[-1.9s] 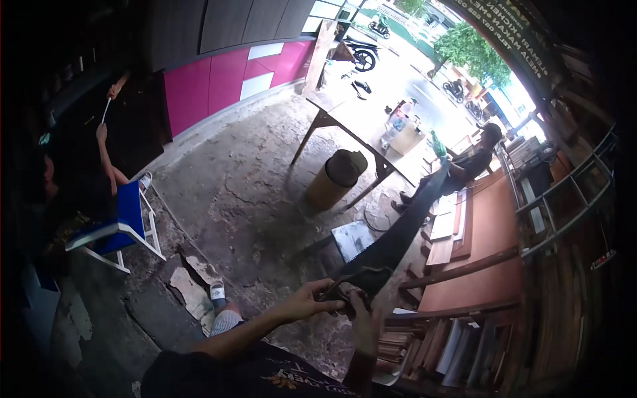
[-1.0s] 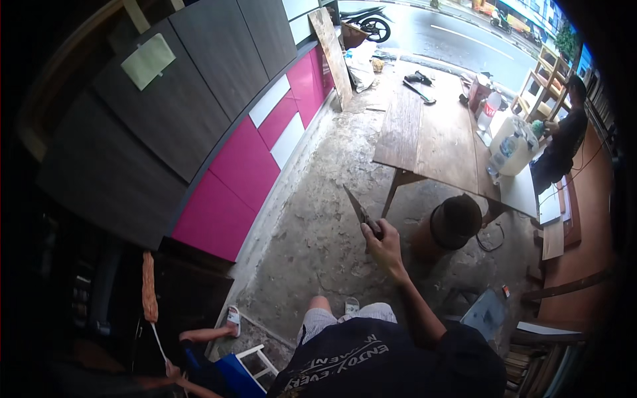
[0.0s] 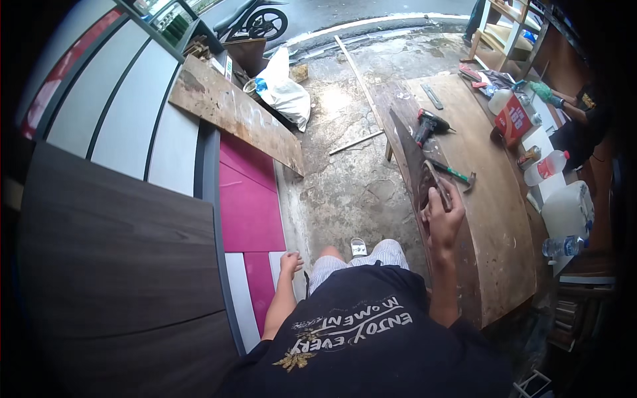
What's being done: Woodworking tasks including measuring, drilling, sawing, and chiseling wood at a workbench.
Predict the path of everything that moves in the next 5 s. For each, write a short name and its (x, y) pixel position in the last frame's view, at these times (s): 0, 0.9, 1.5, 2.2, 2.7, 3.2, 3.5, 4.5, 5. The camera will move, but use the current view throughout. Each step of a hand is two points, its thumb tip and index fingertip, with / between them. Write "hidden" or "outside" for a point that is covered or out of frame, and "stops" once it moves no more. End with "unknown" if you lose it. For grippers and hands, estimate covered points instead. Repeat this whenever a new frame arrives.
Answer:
hand saw with wooden handle: (417, 164) (357, 75) (347, 72) (350, 78) (333, 74) (341, 79) (329, 80) (354, 75) (365, 78)
long thin wooden strip: (358, 78) (347, 57) (346, 65) (345, 66) (346, 66) (349, 65) (348, 63) (346, 68) (347, 69)
left hand: (295, 253)/(294, 254) (350, 75)/(351, 75) (361, 99)/(357, 101) (361, 99)/(357, 102) (361, 98)/(356, 100) (362, 96)/(357, 98) (361, 94)/(356, 96) (362, 99)/(358, 102) (362, 99)/(359, 101)
right hand: (435, 188)/(437, 177) (343, 80)/(352, 84) (324, 68)/(335, 74) (324, 77)/(337, 80) (315, 71)/(329, 74) (324, 76)/(337, 81) (309, 77)/(322, 82) (339, 74)/(350, 79) (341, 79)/(352, 82)

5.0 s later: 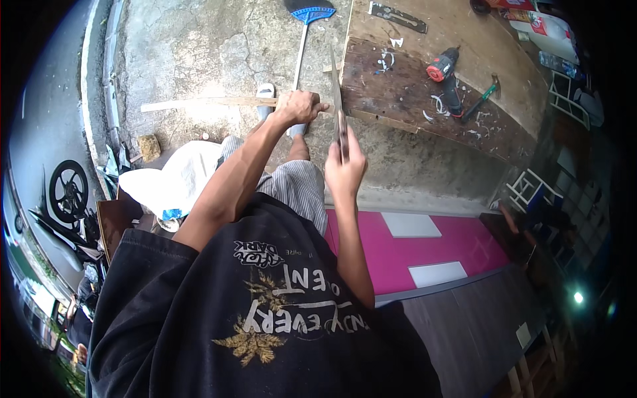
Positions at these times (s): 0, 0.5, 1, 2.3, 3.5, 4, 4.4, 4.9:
hand saw with wooden handle: (338, 104) (337, 109) (337, 125) (345, 183) (105, 172) (76, 198) (68, 175) (61, 187)
long thin wooden strip: (234, 100) (227, 102) (226, 104) (206, 144) (121, 256) (76, 227) (68, 182) (69, 188)
left hand: (326, 106)/(314, 105) (325, 106)/(311, 107) (323, 105)/(311, 104) (264, 101)/(250, 107) (123, 287)/(124, 277) (77, 226)/(73, 225) (69, 193)/(67, 196) (132, 183)/(135, 189)
right hand: (336, 157)/(348, 138) (337, 159)/(349, 141) (342, 172)/(353, 154) (361, 224)/(369, 198) (113, 170)/(112, 168) (82, 197)/(78, 191) (69, 175)/(69, 171) (48, 186)/(51, 183)

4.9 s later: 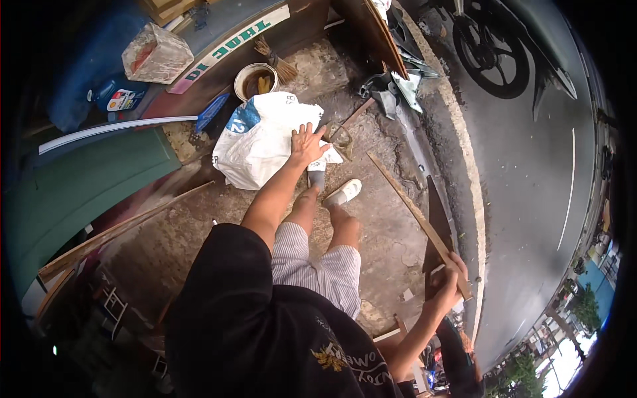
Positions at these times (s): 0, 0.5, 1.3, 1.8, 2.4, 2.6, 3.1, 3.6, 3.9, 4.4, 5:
hand saw with wooden handle: (438, 231) (415, 174) (282, 179) (231, 152) (264, 99) (298, 66) (147, 350) (192, 365) (168, 372) (176, 359) (169, 345)
long thin wooden strip: (420, 219) (389, 173) (267, 182) hidden hidden hidden hidden hidden hidden hidden hidden
white woven sack with blue print: (267, 139) (268, 147) (259, 156) (260, 147) (257, 139) (256, 136) (261, 144) (266, 135) stops
left hand: (325, 145)/(321, 131) (277, 185)/(259, 180) (237, 223)/(231, 212) (243, 217)/(241, 212) (244, 196)/(241, 195) (240, 193)/(234, 198) (217, 250)/(216, 252) (219, 334)/(219, 334) (192, 342)/(189, 341) (185, 335)/(181, 337) (183, 335)/(179, 337)
right hand: (451, 267)/(452, 254) (445, 196)/(439, 185) (280, 186)/(273, 172) (213, 161)/(224, 155) (254, 113)/(261, 113) (279, 76)/(282, 77) outside/(117, 360) (194, 369)/(185, 360) (183, 375)/(173, 369) (180, 362)/(174, 357) (176, 348)/(171, 342)

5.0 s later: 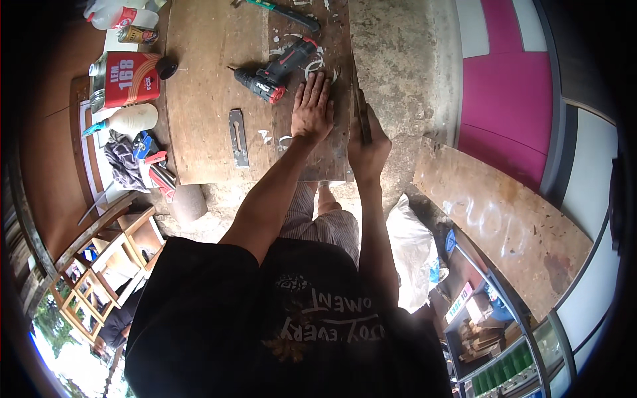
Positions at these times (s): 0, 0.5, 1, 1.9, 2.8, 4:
hand saw with wooden handle: (358, 98) (356, 105) (350, 140) (357, 169) (356, 105) (356, 122)
left hand: (330, 101)/(326, 78) (328, 101)/(326, 78) (327, 107)/(334, 90) (324, 102)/(332, 84) (326, 97)/(327, 76) (356, 128)/(327, 93)
right hand: (356, 137)/(368, 122) (357, 137)/(365, 122) (356, 171)/(364, 155) (361, 217)/(373, 196) (361, 134)/(371, 111) (354, 144)/(367, 122)

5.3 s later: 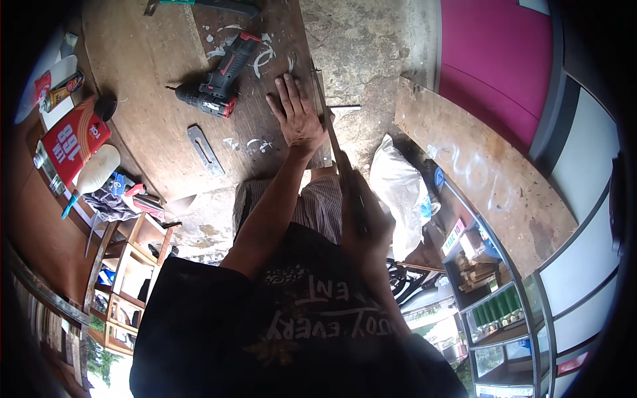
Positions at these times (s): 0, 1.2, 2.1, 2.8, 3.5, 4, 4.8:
hand saw with wooden handle: (339, 157) (337, 151) (331, 112) (337, 184) (322, 97) (337, 176) (339, 192)
left hand: (333, 108)/(297, 80) (330, 102)/(298, 75) (314, 94)/(296, 73) (334, 103)/(298, 73) (314, 95)/(295, 75) (329, 104)/(293, 77) (330, 107)/(291, 77)
right hand: (349, 198)/(361, 169) (342, 180)/(349, 154) (330, 124)/(339, 101) (347, 215)/(354, 190) (315, 103)/(325, 80) (341, 198)/(345, 171) (346, 222)/(347, 199)

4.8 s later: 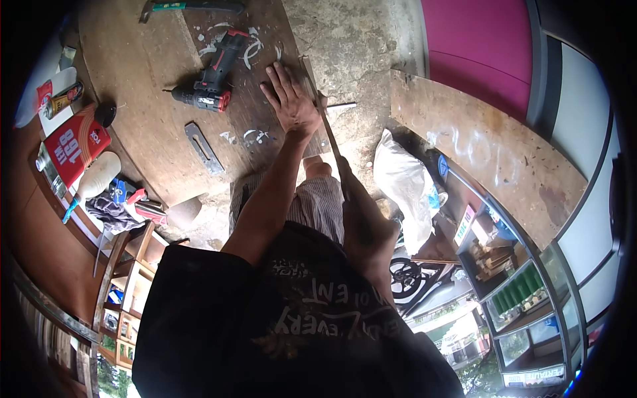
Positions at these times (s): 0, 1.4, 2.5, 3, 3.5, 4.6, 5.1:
hand saw with wooden handle: (340, 161) (317, 84) (323, 95) (319, 117) (318, 114) (340, 174) (346, 184)
left hand: (326, 96)/(285, 68) (329, 124)/(301, 91) (335, 130)/(305, 97) (312, 117)/(290, 94) (317, 121)/(293, 96) (332, 123)/(296, 93) (333, 124)/(293, 92)
right hand: (351, 194)/(350, 167) (316, 87)/(316, 66) (329, 114)/(331, 94) (323, 126)/(323, 103) (318, 117)/(317, 96) (345, 211)/(347, 183) (353, 229)/(355, 202)

